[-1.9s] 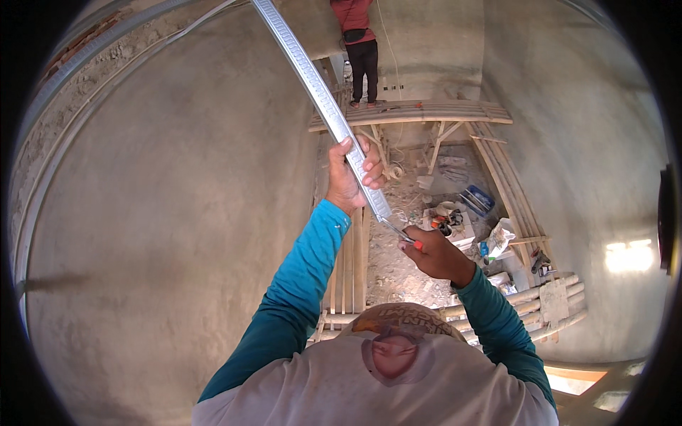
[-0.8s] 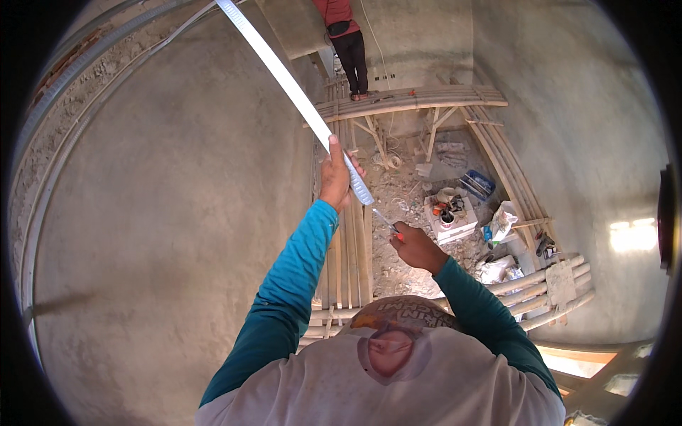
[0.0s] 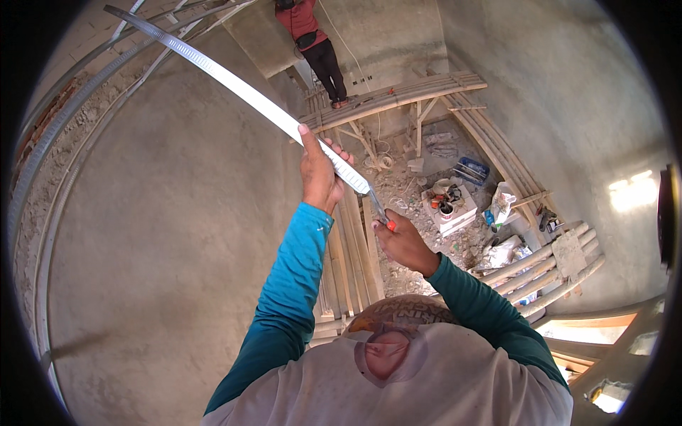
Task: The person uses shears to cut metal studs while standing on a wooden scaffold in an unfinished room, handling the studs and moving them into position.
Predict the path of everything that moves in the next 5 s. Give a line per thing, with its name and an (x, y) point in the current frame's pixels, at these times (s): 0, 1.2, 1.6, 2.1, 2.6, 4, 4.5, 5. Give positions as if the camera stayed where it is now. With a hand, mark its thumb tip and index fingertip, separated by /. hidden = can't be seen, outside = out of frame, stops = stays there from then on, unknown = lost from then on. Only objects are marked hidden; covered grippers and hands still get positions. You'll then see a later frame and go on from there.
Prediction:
long silver metal stud: (258, 101) (260, 127) (257, 133) (257, 132) (258, 123) (257, 104) (261, 124) (262, 136)
red-handled metal shears: (384, 216) (383, 230) (375, 229) (371, 229) (391, 225) (382, 213) (385, 230) (376, 229)
left hand: (299, 127)/(328, 145) (270, 154)/(314, 164) (264, 161)/(309, 171) (264, 162)/(308, 170) (273, 160)/(314, 167) (279, 144)/(323, 149) (272, 155)/(318, 163) (264, 166)/(311, 175)
right hand: (374, 225)/(382, 229) (378, 240)/(385, 240) (370, 239)/(378, 236) (366, 238)/(372, 234) (387, 235)/(391, 233) (374, 219)/(380, 222) (380, 240)/(386, 242) (372, 239)/(378, 236)

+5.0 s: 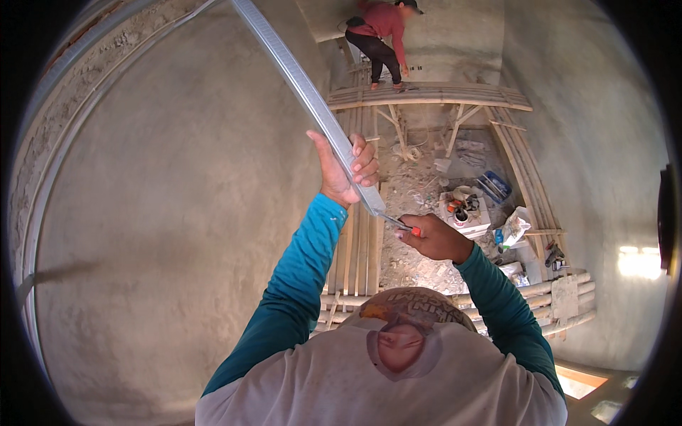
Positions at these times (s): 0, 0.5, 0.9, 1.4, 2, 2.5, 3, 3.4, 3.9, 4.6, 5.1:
long silver metal stud: (311, 99) (308, 101) (305, 96) (307, 74) (313, 67) (316, 66) (315, 66) (316, 85) (307, 103) (305, 98) (301, 101)
red-handled metal shears: (405, 226) (399, 225) (410, 222) (405, 228) (414, 219) (416, 218) (415, 218) (416, 234) (401, 230) (396, 227) (421, 228)
left hand: (306, 131)/(354, 153) (300, 141)/(351, 159) (314, 144)/(353, 162) (346, 119)/(368, 143) (354, 108)/(376, 132) (354, 106)/(378, 132) (341, 113)/(376, 134) (317, 125)/(367, 140) (303, 135)/(352, 151) (304, 136)/(352, 154) (305, 139)/(349, 157)
right hand: (399, 235)/(405, 233) (395, 234)/(400, 231) (406, 237)/(413, 229) (395, 238)/(398, 239) (403, 225)/(407, 228) (405, 222)/(408, 224) (403, 222)/(408, 230) (408, 244)/(411, 244) (397, 243)/(404, 239) (388, 244)/(399, 238) (411, 244)/(418, 229)

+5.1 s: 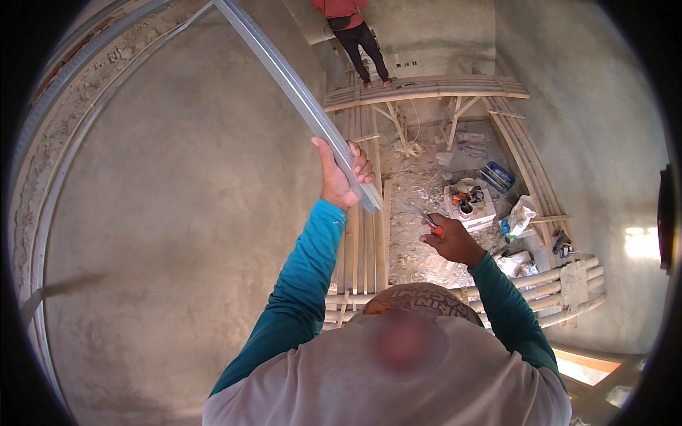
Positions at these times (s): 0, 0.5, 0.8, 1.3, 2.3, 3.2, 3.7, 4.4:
long silver metal stud: (303, 100) (311, 72) (310, 68) (315, 52) (323, 45) (307, 45) (302, 52) (305, 51)
red-handled metal shears: (432, 224) (430, 226) (437, 222) (454, 203) (420, 195) (455, 233) (445, 217) (436, 190)
left hand: (309, 139)/(355, 155) (355, 107)/(374, 123) (374, 109)/(378, 119) (389, 80)/(390, 97) (405, 84)/(401, 96) (394, 106)/(387, 105) (360, 81)/(364, 83) (364, 72)/(368, 88)
right hand: (423, 240)/(428, 225) (420, 241)/(428, 242) (426, 233)/(434, 234) (441, 212)/(449, 210) (402, 202)/(405, 202) (446, 238)/(439, 232) (428, 230)/(442, 248) (403, 191)/(410, 184)

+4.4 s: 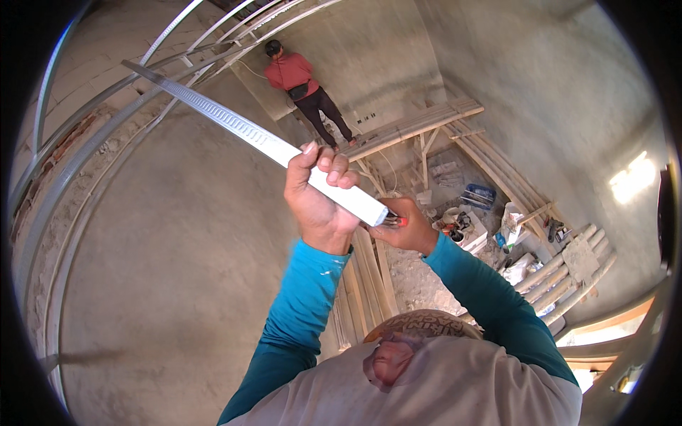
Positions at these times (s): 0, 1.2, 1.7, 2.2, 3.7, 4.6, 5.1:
long silver metal stud: (264, 142) (248, 102) (258, 111) (235, 116) (435, 204) (464, 186) (453, 192)
red-handled metal shears: (393, 220) (400, 194) (410, 202) (464, 212) (490, 136) (518, 142) (514, 147)
left hand: (306, 148)/(311, 158) (290, 95)/(299, 112) (307, 106)/(313, 121) (335, 161)/(336, 163) (330, 331)/(313, 317) (397, 343)/(401, 337) (388, 398)/(380, 398)
right hand: (366, 229)/(372, 222) (377, 191)/(374, 179) (386, 192)/(389, 184) (442, 213)/(443, 213) (474, 130)/(469, 127) (497, 132)/(494, 134) (495, 138)/(490, 137)

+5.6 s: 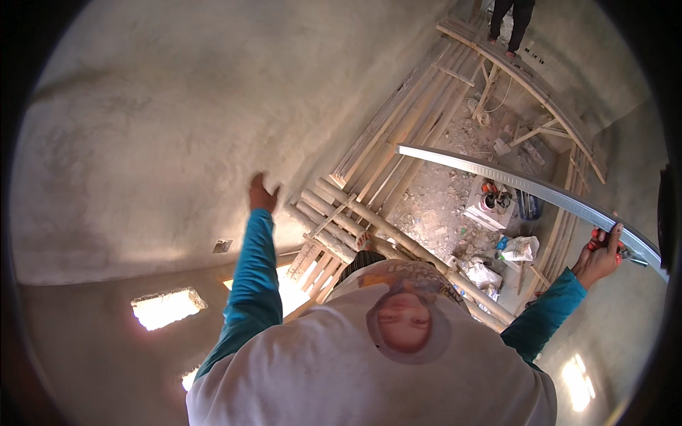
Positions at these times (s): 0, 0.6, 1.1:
long silver metal stud: (554, 195) (518, 154) (502, 129)
red-handled metal shears: (616, 249) (592, 210) (561, 176)
left hand: (279, 186)/(262, 173) (170, 110)/(147, 99) unknown
right hand: (619, 225)/(615, 217) (595, 179)/(590, 173) (563, 149)/(559, 145)

